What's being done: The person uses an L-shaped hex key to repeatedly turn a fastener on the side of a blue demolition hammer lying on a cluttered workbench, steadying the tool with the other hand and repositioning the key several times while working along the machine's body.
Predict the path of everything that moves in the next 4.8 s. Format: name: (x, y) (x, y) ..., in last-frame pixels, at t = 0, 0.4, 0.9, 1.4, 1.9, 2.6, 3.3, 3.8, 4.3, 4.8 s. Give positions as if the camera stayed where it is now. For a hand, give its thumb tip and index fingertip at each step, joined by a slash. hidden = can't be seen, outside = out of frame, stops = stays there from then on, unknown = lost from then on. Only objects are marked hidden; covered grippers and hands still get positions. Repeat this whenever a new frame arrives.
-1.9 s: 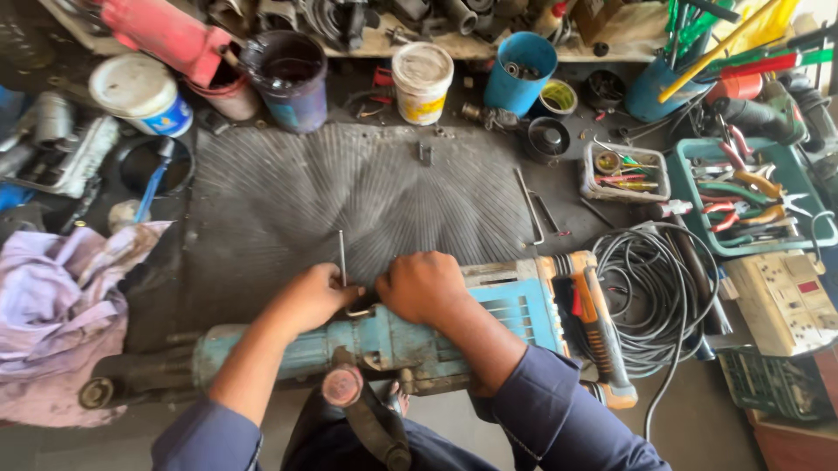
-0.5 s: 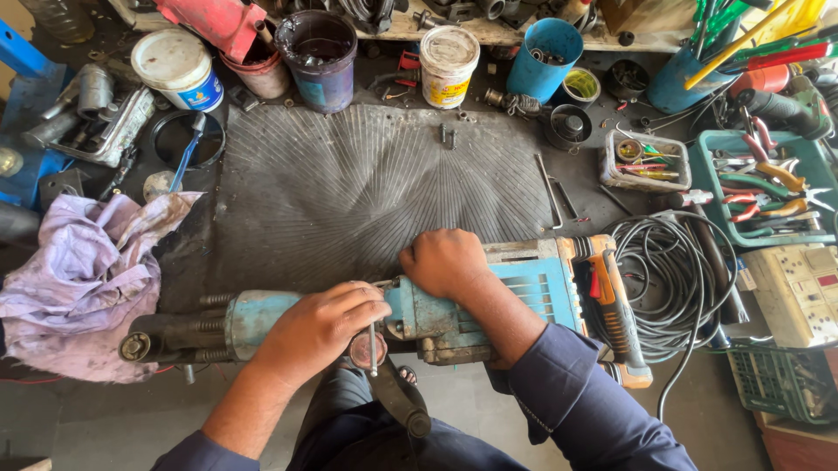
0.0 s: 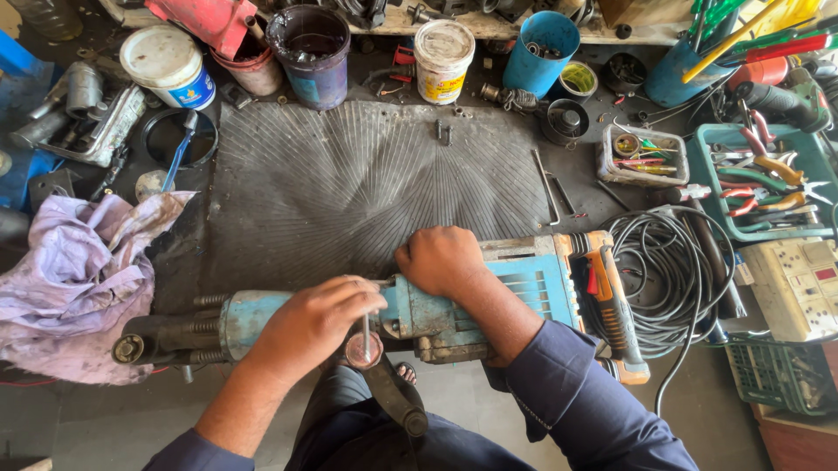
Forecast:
L-shaped steel hex key: (365, 330) (354, 302) (372, 324) (359, 322) (369, 285) (356, 225) (361, 243) (376, 248) (367, 291) (342, 276)
left hand: (361, 314)/(378, 302) (359, 296)/(376, 286) (361, 319)/(380, 303) (358, 304)/(380, 294) (359, 290)/(372, 278) (366, 221)/(363, 237) (383, 251)/(383, 256) (375, 267)/(375, 243) (362, 296)/(372, 282) (372, 285)/(368, 280)

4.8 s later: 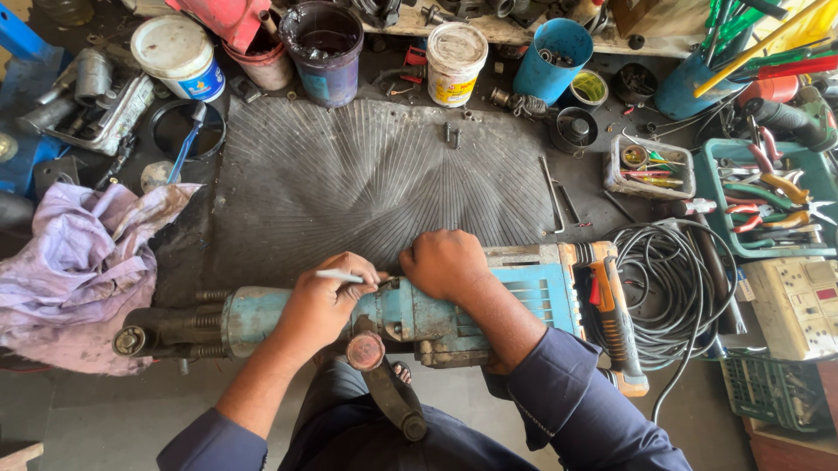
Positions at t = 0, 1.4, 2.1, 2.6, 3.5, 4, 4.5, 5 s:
L-shaped steel hex key: (346, 276) (378, 289) (370, 258) (363, 250) (351, 288) (371, 279) (322, 284) (310, 276)
left hand: (375, 286)/(372, 281) (376, 293)/(377, 283) (378, 237)/(366, 258) (376, 237)/(368, 257) (328, 295)/(345, 278) (333, 288)/(359, 272) (291, 292)/(294, 273) (273, 277)/(284, 262)
right hand: (405, 253)/(430, 263) (403, 254)/(429, 265) (404, 260)/(429, 270) (402, 257)/(429, 265) (417, 245)/(435, 250) (407, 252)/(411, 248) (352, 292)/(362, 284) (339, 301)/(341, 273)

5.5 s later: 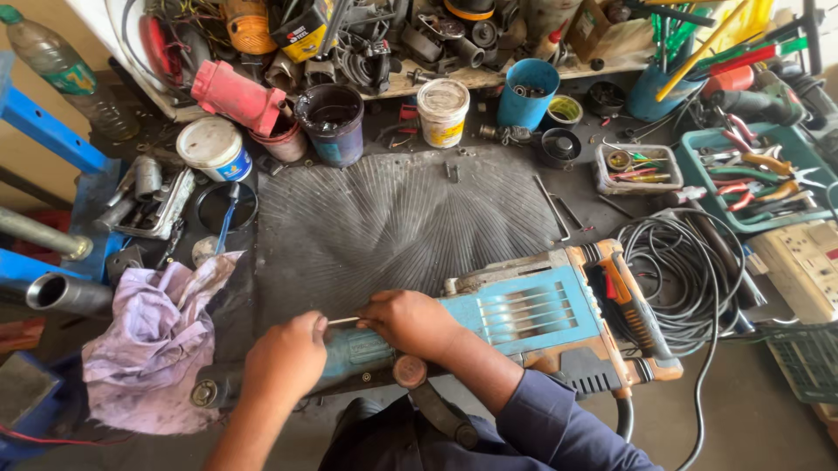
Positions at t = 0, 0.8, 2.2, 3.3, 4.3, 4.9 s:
left hand: (319, 320)/(319, 334) (323, 342)/(310, 322) (333, 341)/(333, 320) (317, 325)/(314, 329) (307, 355)/(326, 321) (308, 346)/(324, 324)

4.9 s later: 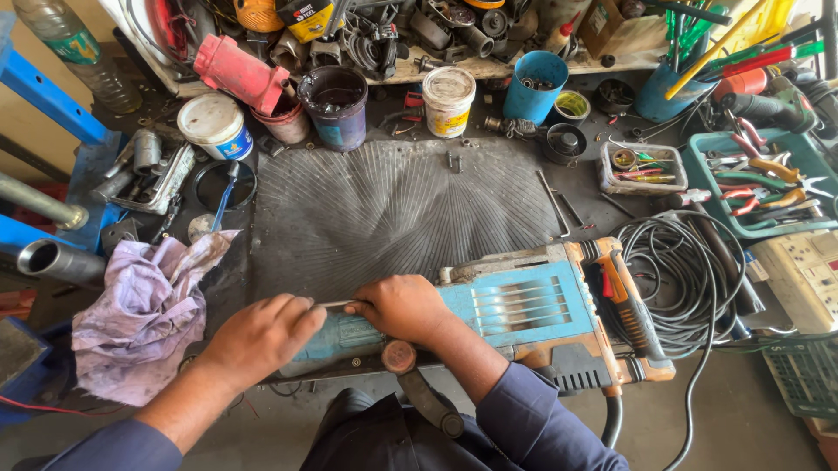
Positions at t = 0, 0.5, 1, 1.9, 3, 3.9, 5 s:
L-shaped steel hex key: (335, 304) (329, 311) (335, 308) (332, 313) (330, 313) (326, 319) (324, 317)
left hand: (299, 328)/(317, 307) (319, 303)/(318, 291) (300, 322)/(306, 306) (304, 329)/(303, 314) (306, 318)/(322, 310) (309, 316)/(299, 300) (299, 306)/(295, 319)

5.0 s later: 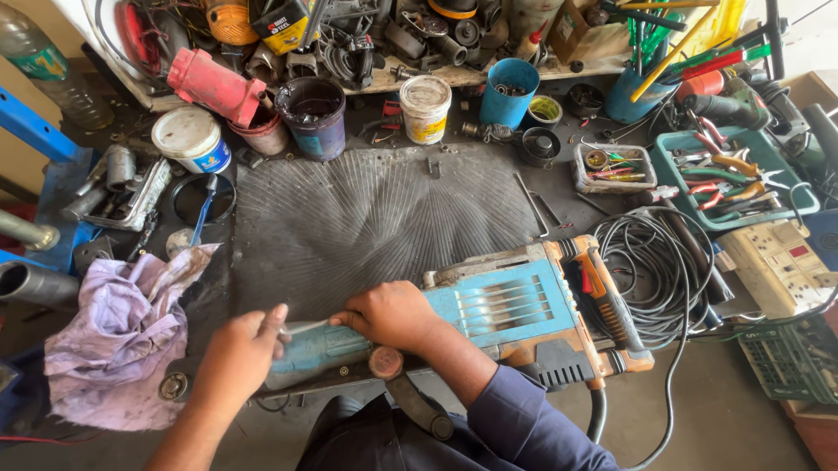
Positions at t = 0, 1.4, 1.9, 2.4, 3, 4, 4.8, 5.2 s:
L-shaped steel hex key: (309, 327) (308, 324) (323, 313) (304, 336) (322, 343) (326, 335) (313, 347) (316, 346)
left hand: (284, 317)/(280, 331) (292, 309)/(285, 301) (292, 326)/(289, 305) (308, 341)/(309, 338) (320, 356)/(308, 318) (321, 366)/(318, 329) (308, 361)/(306, 345) (307, 362)/(310, 345)
right hand: (333, 324)/(355, 319) (330, 328)/(358, 317) (331, 326)/(350, 312) (324, 352)/(319, 331) (340, 353)/(326, 338) (338, 346)/(341, 338) (330, 352)/(322, 341) (335, 349)/(326, 339)

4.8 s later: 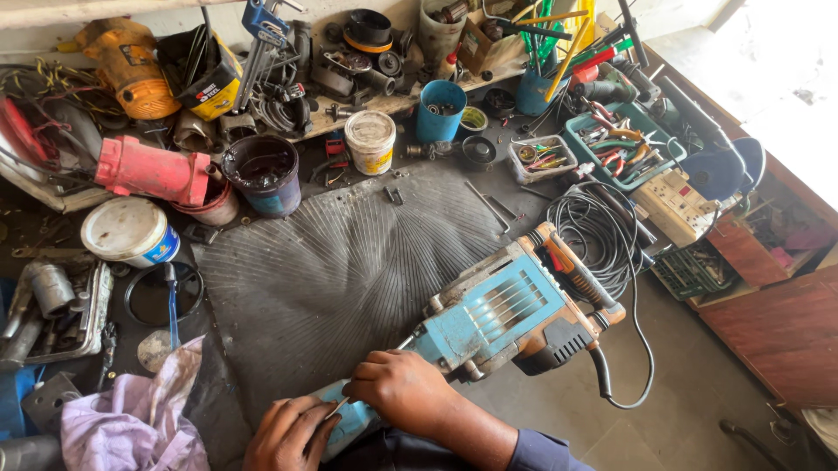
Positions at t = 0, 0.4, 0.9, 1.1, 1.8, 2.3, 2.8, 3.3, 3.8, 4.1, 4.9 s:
L-shaped steel hex key: (340, 404) (341, 402) (338, 386) (340, 390) (337, 386) (344, 387) (334, 394) (340, 389) (333, 395) (329, 394) (334, 388)
left hand: (335, 420)/(329, 404) (332, 420)/(330, 403) (330, 401)/(322, 374) (337, 403)/(325, 382) (318, 380)/(332, 414) (332, 393)/(330, 407) (323, 381)/(308, 383) (329, 398)/(321, 394) (309, 388)/(294, 388) (336, 418)/(323, 408) (301, 382)/(312, 400)
right hand: (365, 403)/(352, 395) (367, 399)/(354, 393) (363, 392)/(352, 381) (365, 393)/(356, 385) (354, 394)/(358, 383) (359, 392)/(354, 382) (365, 398)/(353, 387) (362, 392)/(352, 383) (365, 393)/(354, 386) (363, 392)/(351, 383) (365, 380)/(361, 377)

